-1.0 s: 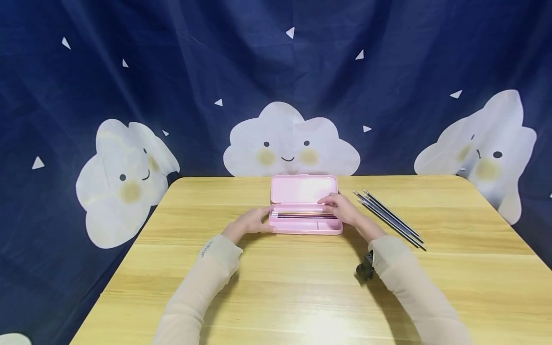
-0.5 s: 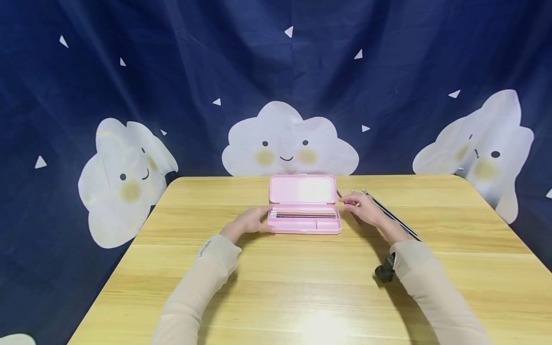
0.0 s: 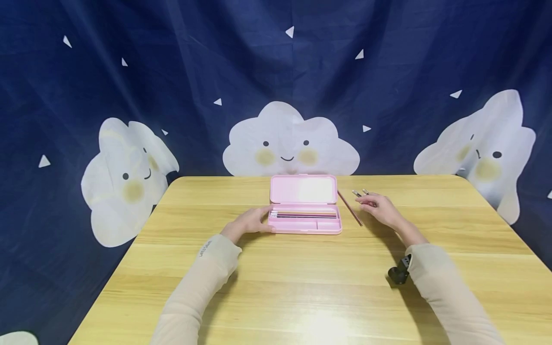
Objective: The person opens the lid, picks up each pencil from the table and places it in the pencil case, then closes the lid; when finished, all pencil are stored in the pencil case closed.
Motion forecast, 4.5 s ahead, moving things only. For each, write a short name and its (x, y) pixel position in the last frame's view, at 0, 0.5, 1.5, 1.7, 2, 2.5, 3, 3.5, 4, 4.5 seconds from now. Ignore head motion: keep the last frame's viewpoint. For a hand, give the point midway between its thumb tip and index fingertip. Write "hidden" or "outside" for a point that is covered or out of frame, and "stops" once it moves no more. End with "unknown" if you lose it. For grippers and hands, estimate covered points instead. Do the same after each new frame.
dark pencil with white eraser: (392, 215) (392, 215) (392, 215) (392, 214) (393, 212) (391, 208) (381, 205) (366, 204) (364, 204) (340, 206)
right hand: (358, 204) (375, 206) (393, 212) (395, 212) (397, 214) (399, 213) (391, 210) (376, 210) (374, 208) (348, 209)

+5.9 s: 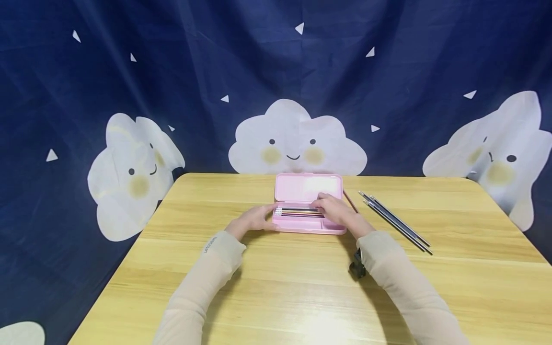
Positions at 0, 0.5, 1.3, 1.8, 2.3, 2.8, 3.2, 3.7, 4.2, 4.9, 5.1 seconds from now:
dark pencil with white eraser: (397, 218) (397, 218) (397, 218) (397, 218) (397, 218) (397, 218) (397, 219) (395, 215) (378, 208) (343, 207) (332, 207)
right hand: (313, 209) (314, 210) (344, 208) (370, 208) (388, 213) (398, 219) (397, 221) (397, 217) (383, 212) (347, 209) (337, 207)

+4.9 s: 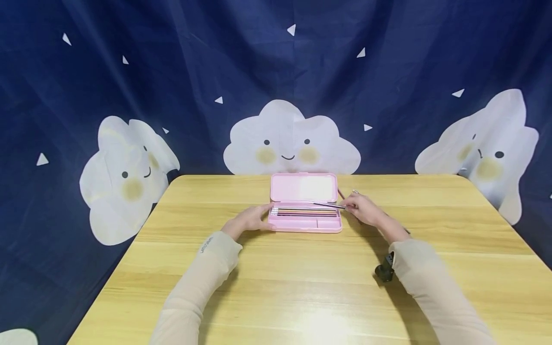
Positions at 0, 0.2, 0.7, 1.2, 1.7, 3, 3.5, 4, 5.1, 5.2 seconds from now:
dark pencil with white eraser: (338, 206) (327, 206) (304, 206) stops
right hand: (342, 207) (332, 206) (309, 206) (304, 205) (304, 207) (302, 206) (328, 200) (351, 203) (385, 216) (385, 216)

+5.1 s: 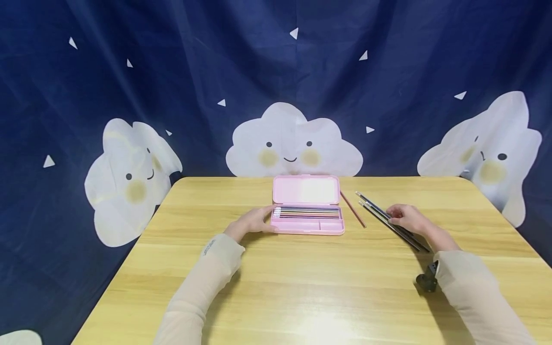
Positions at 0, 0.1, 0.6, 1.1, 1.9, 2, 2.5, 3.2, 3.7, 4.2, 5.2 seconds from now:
dark pencil with white eraser: (386, 214) (386, 213) (387, 211) (368, 206) (323, 212) (317, 211) (306, 212) stops
right hand: (387, 218) (387, 218) (391, 216) (377, 211) (333, 214) (328, 214) (315, 216) (312, 218) (321, 212) (343, 211) (386, 218)

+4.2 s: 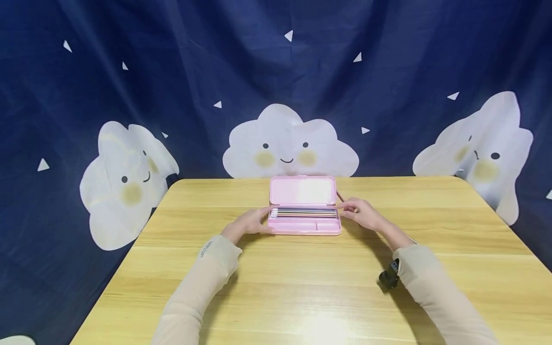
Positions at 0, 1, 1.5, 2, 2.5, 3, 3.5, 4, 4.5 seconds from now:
dark pencil with white eraser: (393, 226) (393, 226) (393, 225) (389, 221) (380, 212) (353, 211) (318, 211) (302, 209) (302, 210)
right hand: (339, 211) (382, 217) (386, 221) (387, 221) (378, 213) (349, 211) (317, 212) (297, 214) (294, 216)

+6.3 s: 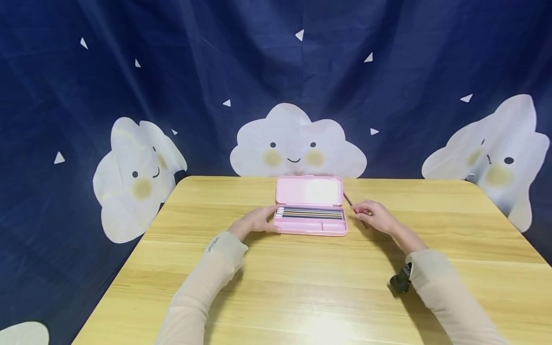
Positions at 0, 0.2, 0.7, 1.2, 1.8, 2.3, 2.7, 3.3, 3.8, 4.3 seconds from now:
dark pencil with white eraser: (392, 228) (392, 228) (392, 228) (392, 228) (386, 221) (358, 214) (326, 212) (309, 210) stops
right hand: (353, 213) (363, 214) (382, 220) (385, 226) (382, 222) (358, 216) (328, 212) (308, 212) (304, 214) (310, 210)

